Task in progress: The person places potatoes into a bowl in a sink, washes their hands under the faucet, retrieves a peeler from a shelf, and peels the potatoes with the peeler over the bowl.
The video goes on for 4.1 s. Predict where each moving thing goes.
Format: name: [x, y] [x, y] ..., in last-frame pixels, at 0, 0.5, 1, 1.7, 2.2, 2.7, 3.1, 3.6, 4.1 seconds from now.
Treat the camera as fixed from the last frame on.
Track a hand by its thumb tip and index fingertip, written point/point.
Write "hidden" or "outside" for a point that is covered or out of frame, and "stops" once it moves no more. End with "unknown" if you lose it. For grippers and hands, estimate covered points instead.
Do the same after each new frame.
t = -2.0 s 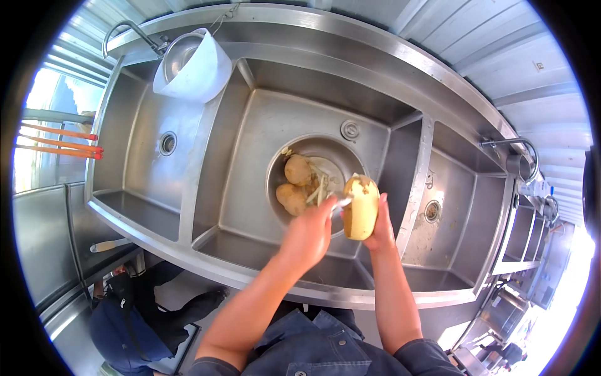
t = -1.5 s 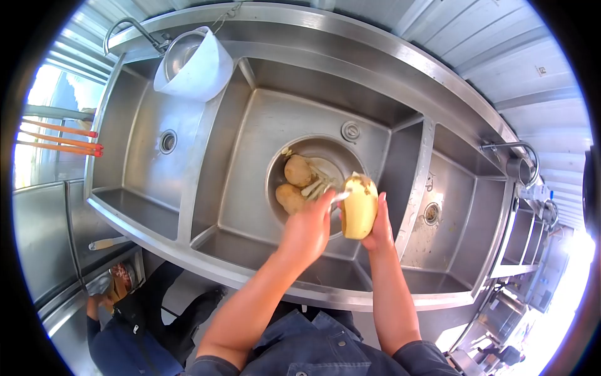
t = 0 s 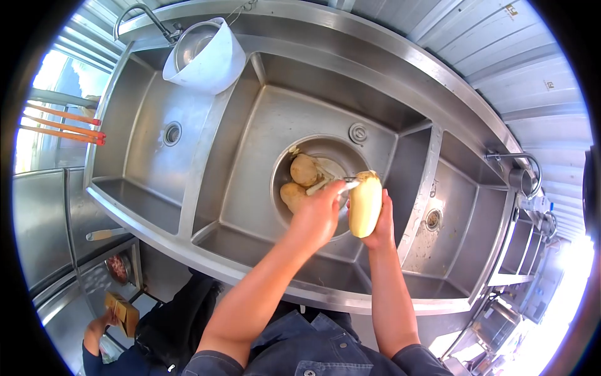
large pale yellow peeled potato: [365, 204] [363, 209] [360, 215] [368, 211] [365, 212] [368, 208] [370, 204] [376, 197] [383, 193]
metal vegetable peeler: [347, 184] [327, 192] [344, 216] [353, 205] [355, 202] [354, 202] [351, 209] [338, 230] [321, 228]
left hand: [334, 207]/[339, 190] [315, 208]/[319, 194] [331, 229]/[336, 214] [333, 224]/[342, 207] [339, 221]/[346, 203] [340, 227]/[346, 210] [336, 230]/[343, 210] [323, 246]/[328, 229] [314, 242]/[313, 225]
right hand: [388, 190]/[362, 184] [369, 217]/[369, 189] [382, 201]/[362, 194] [387, 193]/[367, 189] [385, 193]/[364, 190] [381, 191]/[366, 189] [382, 187]/[374, 186] [392, 186]/[382, 180] [397, 183]/[380, 170]

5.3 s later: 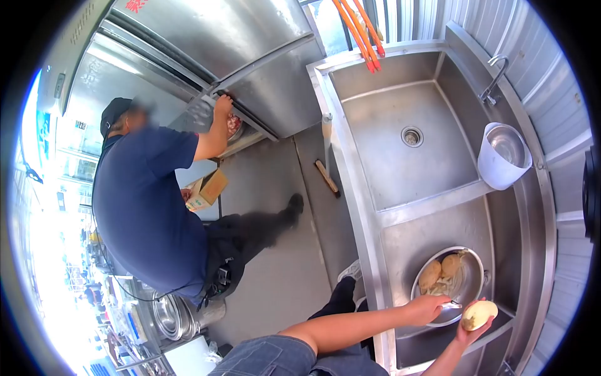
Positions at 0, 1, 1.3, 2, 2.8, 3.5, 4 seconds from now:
metal vegetable peeler: [452, 305] [462, 308] [471, 310] [479, 320] [479, 321] [458, 324] [470, 325]
left hand: [440, 309]/[450, 300] [451, 312]/[461, 302] [460, 314]/[471, 305] [465, 325]/[479, 317] [466, 326]/[479, 318] [443, 329]/[456, 321] [458, 329]/[471, 321]

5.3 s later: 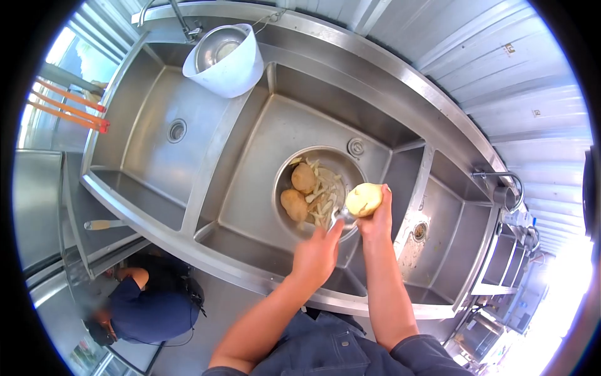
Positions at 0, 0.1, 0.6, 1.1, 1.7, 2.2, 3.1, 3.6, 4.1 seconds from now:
large pale yellow peeled potato: [364, 199] [364, 200] [368, 196] [372, 199] [378, 200] [369, 195] [368, 201] [370, 202] [374, 207]
metal vegetable peeler: [341, 218] [341, 218] [338, 209] [339, 217] [323, 214] [327, 217] [356, 229] [350, 226] [350, 219]
left hand: [333, 240]/[341, 220] [333, 242]/[340, 221] [339, 234]/[346, 213] [329, 240]/[335, 222] [313, 229]/[314, 214] [314, 233]/[316, 217] [345, 246]/[353, 226] [339, 245]/[347, 227] [338, 238]/[345, 222]
right hand: [385, 185]/[372, 185] [385, 187]/[372, 187] [383, 186]/[376, 188] [397, 185]/[378, 184] [398, 193]/[378, 178] [397, 191]/[371, 174] [390, 192]/[375, 183] [393, 196]/[373, 187] [395, 200]/[373, 186]

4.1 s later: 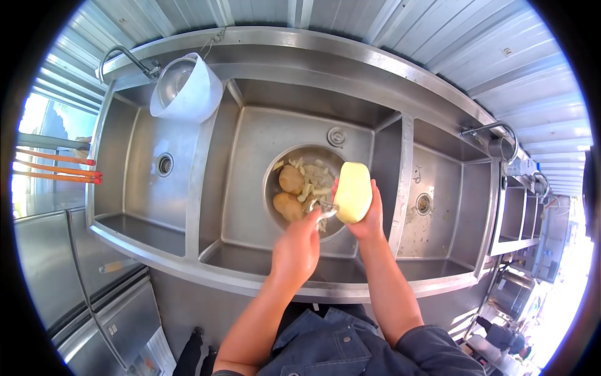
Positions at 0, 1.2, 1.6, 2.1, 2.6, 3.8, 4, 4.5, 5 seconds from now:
large pale yellow peeled potato: [354, 193] [486, 152] [482, 141] [468, 175] [485, 173] [490, 178] [485, 176] [383, 199] [313, 191]
metal vegetable peeler: [325, 211] [351, 226] [372, 230] [374, 226] [380, 228] [386, 223] [386, 224] [342, 239] [270, 265]
small metal faucet handle: [472, 134] [484, 137] [476, 134] stops
left hand: [317, 232]/[321, 215] [347, 240]/[345, 227] [371, 246]/[366, 234] [372, 242]/[368, 231] [380, 242]/[374, 230] [387, 235]/[381, 221] [387, 235]/[381, 221] [342, 252]/[333, 238] [270, 276]/[263, 263]
right hand: [374, 180]/[348, 172] [479, 163]/[491, 142] [477, 153]/[483, 131] [471, 172]/[461, 167] [490, 176]/[482, 166] [495, 179]/[484, 166] [490, 176]/[478, 166] [376, 193]/[370, 185] [291, 211]/[295, 193]

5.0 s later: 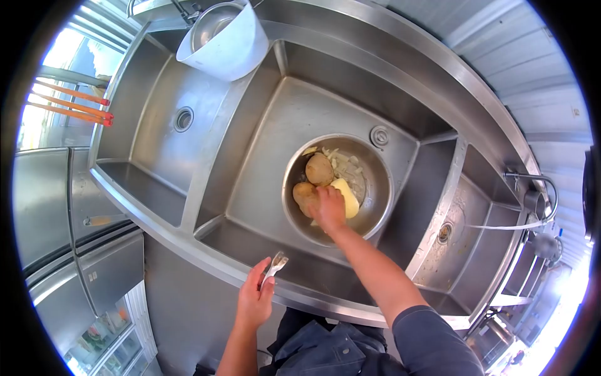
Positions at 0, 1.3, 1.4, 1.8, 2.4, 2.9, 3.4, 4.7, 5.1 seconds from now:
oblong brown potato: [306, 197] [358, 221] [362, 216] [384, 211] [381, 212] [375, 216] [373, 221] [370, 213] [377, 205]
metal vegetable peeler: [275, 266] [360, 201] [365, 217] [384, 207] [381, 211] [371, 211] [364, 212] [361, 260] [355, 244]
left hand: [271, 279]/[267, 261] [349, 220]/[351, 205] [353, 233]/[356, 216] [368, 226]/[370, 210] [368, 233]/[372, 215] [356, 234]/[359, 217] [348, 236]/[352, 216] [344, 270]/[349, 255] [348, 263]/[353, 244]
right hand: [312, 205]/[321, 187] [379, 209]/[362, 201] [384, 206]/[368, 199] [412, 201]/[391, 194] [412, 201]/[383, 194] [403, 206]/[372, 197] [396, 212]/[368, 202] [393, 204]/[372, 195] [398, 201]/[384, 195]

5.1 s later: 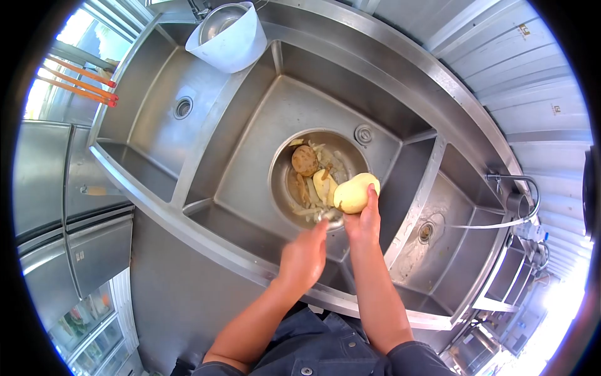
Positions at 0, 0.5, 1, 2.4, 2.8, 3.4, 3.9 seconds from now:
oblong brown potato: [356, 193] [378, 193] [357, 208] [360, 196] [367, 192] [353, 209] [359, 202]
metal vegetable peeler: [330, 219] [355, 227] [346, 215] [340, 228] [346, 212] [344, 188] [343, 189]
left hand: [323, 237]/[327, 218] [341, 234]/[344, 220] [334, 234]/[339, 219] [329, 245]/[334, 226] [333, 238]/[339, 218] [330, 204]/[335, 189] [327, 210]/[332, 192]
right hand: [373, 185]/[362, 182] [396, 189]/[381, 178] [375, 194]/[356, 186] [382, 192]/[365, 180] [390, 188]/[377, 177] [373, 192]/[348, 188] [382, 189]/[353, 181]

